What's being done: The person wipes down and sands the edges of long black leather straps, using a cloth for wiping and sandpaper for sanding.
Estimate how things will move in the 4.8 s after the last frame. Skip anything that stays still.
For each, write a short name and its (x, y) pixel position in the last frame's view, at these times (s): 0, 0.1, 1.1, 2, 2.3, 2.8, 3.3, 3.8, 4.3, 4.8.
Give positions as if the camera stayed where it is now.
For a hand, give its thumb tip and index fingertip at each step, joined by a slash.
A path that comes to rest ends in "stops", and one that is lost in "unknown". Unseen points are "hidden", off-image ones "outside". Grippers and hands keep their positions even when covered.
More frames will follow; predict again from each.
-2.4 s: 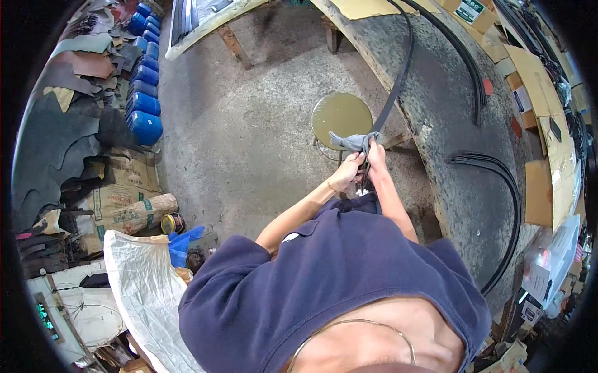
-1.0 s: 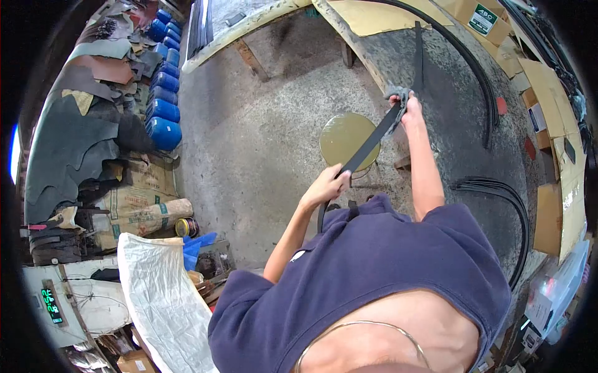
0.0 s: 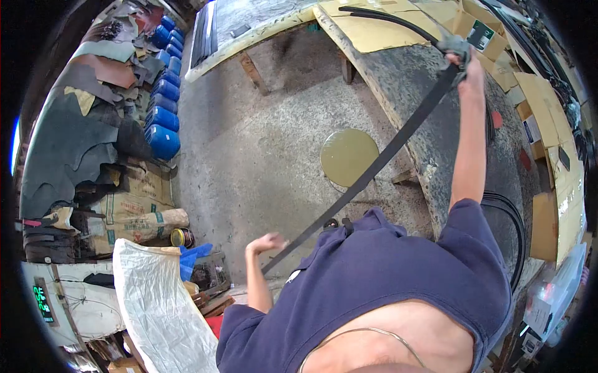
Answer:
long black leather strap: (390, 152) (388, 151) (359, 169) (391, 158) (394, 162) (411, 166) (416, 157) (408, 142) (414, 139) (412, 159)
gray wiping cloth: (454, 52) (439, 51) (443, 96) (402, 127) (402, 126) (426, 137) (428, 108) (418, 179) (420, 177) (430, 191)
left hand: (283, 247)/(281, 238) (306, 224)/(301, 207) (373, 171)/(367, 157) (387, 168)/(387, 151) (384, 160)/(406, 159) (395, 177)/(415, 176) (405, 176)/(422, 168) (410, 148)/(410, 134) (421, 141)/(414, 131) (431, 171)/(415, 140)
right hand: (471, 47)/(457, 42) (454, 44)/(437, 41) (458, 81)/(451, 78) (401, 86)/(391, 98) (400, 92)/(395, 106) (427, 99)/(419, 115) (431, 73)/(413, 82) (425, 157)/(408, 148) (418, 178)/(416, 156) (428, 192)/(423, 168)

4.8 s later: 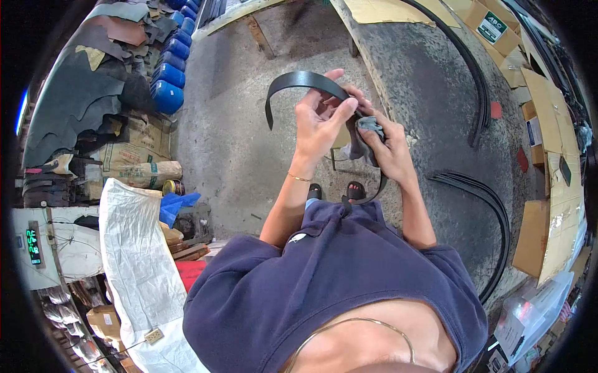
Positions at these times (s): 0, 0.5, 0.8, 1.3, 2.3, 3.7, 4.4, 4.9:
long black leather strap: (341, 93) (317, 121) (266, 107) (229, 240) (447, 333) (461, 271) (504, 260) (503, 272)
gray wiping cloth: (367, 132) (334, 176) (319, 204) (361, 264) (415, 358) hidden hidden hidden
left hand: (355, 103)/(342, 74) (301, 131)/(313, 119) (183, 149)/(203, 136) (155, 276)/(184, 257) outside (493, 223)/(488, 222) (486, 204)/(482, 200) (489, 207)/(488, 203)
right hand: (362, 131)/(361, 108) (328, 178)/(328, 154) (316, 215)/(317, 196) (367, 276)/(371, 261) (396, 360)/(406, 356) (423, 342)/(419, 342) (448, 324)/(446, 326) (456, 333)/(453, 335)

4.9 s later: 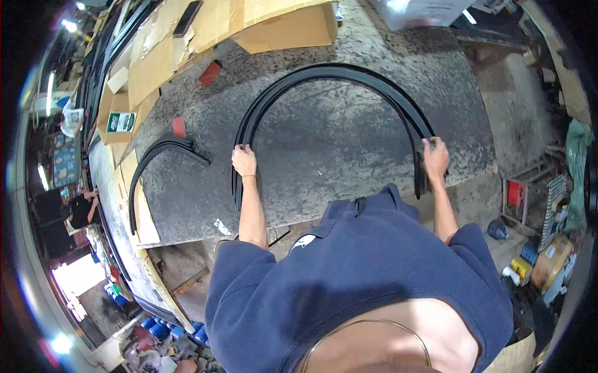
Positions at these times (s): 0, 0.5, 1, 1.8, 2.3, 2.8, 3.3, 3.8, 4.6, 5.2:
long black leather strap: (329, 76) (354, 81) (368, 86) (369, 86) (368, 86) (362, 86) (320, 85) (278, 104) (302, 105) (376, 116)
gray wiping cloth: hidden (454, 221) (424, 245) (428, 191) (428, 191) (428, 188) (433, 189) (438, 189) (446, 193) (455, 197)
left hand: (246, 146)/(244, 146) (409, 180)/(398, 185) (428, 171)/(425, 174) (434, 166)/(433, 166) (431, 165)/(431, 166) (434, 166)/(432, 167) (434, 172)/(429, 171) (438, 172)/(431, 170) (421, 198)/(426, 178) (466, 194)/(474, 190)
right hand: (427, 140)/(433, 140) (474, 225)/(474, 229) (436, 236)/(436, 237) (442, 192)/(442, 184) (442, 191)/(441, 184) (443, 191)/(441, 184) (441, 192)/(441, 184) (438, 190)/(438, 183) (455, 195)/(456, 187) (481, 205)/(480, 198)

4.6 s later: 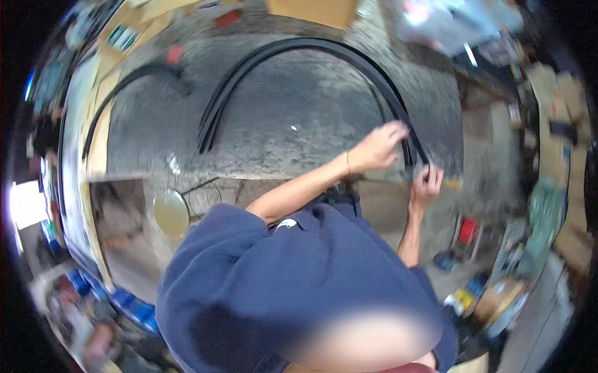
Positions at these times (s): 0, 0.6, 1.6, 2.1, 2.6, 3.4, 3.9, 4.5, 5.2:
long black leather strap: (308, 50) (419, 92) (406, 63) (368, 35) (324, 42) (276, 53) (295, 64) (293, 61) (360, 49)
gray wiping cloth: (409, 176) (420, 167) (416, 143) (408, 137) (386, 145) (393, 156) stops
red sandpaper piece: (175, 54) (175, 54) (175, 54) (175, 54) (175, 54) (175, 54) (170, 56) (182, 28) (433, 132)
left hand: (397, 156)/(406, 134) (445, 148)/(453, 144) (438, 124)/(446, 119) (422, 104)/(429, 98) (404, 107)/(407, 99) (255, 66)/(254, 65) (183, 48)/(183, 43) (177, 27)/(176, 25) (427, 120)/(421, 114)
right hand: (427, 171)/(429, 162) (461, 154)/(460, 148) (454, 123)/(451, 122) (439, 104)/(432, 100) (407, 118)/(403, 116) (344, 134)/(346, 128) (337, 134)/(341, 131) (340, 133)/(343, 132) (432, 142)/(432, 128)

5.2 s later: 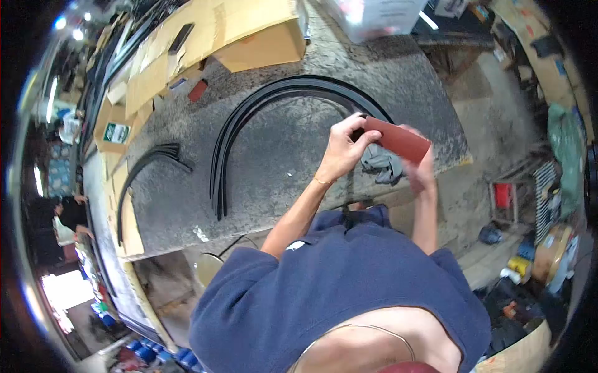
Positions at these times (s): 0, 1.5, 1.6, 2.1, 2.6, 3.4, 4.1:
long black leather strap: (294, 94) (357, 118) (359, 117) (365, 114) (370, 117) (375, 121) (337, 148)
red sandpaper piece: (397, 140) (458, 151) (462, 148) (455, 140) (454, 143) (447, 142) (439, 103)
left hand: (380, 135)/(373, 131) (424, 160)/(427, 157) (427, 159)/(429, 156) (430, 153)/(433, 148) (430, 155)/(436, 151) (425, 147)/(429, 143) (404, 127)/(406, 143)
right hand: (405, 147)/(402, 130) (445, 176)/(443, 153) (449, 162)/(448, 138) (450, 160)/(449, 136) (454, 166)/(452, 142) (447, 161)/(447, 137) (429, 121)/(422, 103)

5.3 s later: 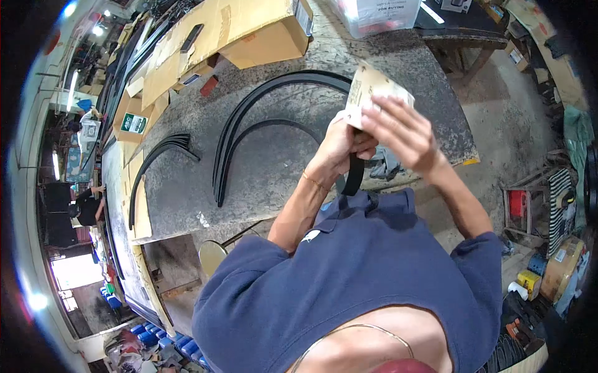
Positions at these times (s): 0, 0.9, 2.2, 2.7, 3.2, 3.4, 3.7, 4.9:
long black leather strap: (285, 122) (293, 121) (296, 123) (297, 122) (310, 119) (314, 119) (309, 121) (321, 114)
red sandpaper piece: (376, 95) (397, 100) (382, 98) (381, 103) (415, 105) (431, 115) (433, 117) (421, 115)
left hand: (364, 106)/(364, 126) (363, 108)/(368, 134) (367, 114)/(377, 137) (370, 109)/(378, 134) (390, 130)/(391, 150) (403, 137)/(396, 149) (400, 139)/(389, 150) (392, 135)/(391, 131)
right hand: (382, 130)/(369, 118) (408, 127)/(378, 112) (390, 119)/(401, 80) (402, 125)/(412, 101) (436, 136)/(416, 117) (439, 142)/(423, 130) (435, 155)/(423, 145) (429, 134)/(422, 113)

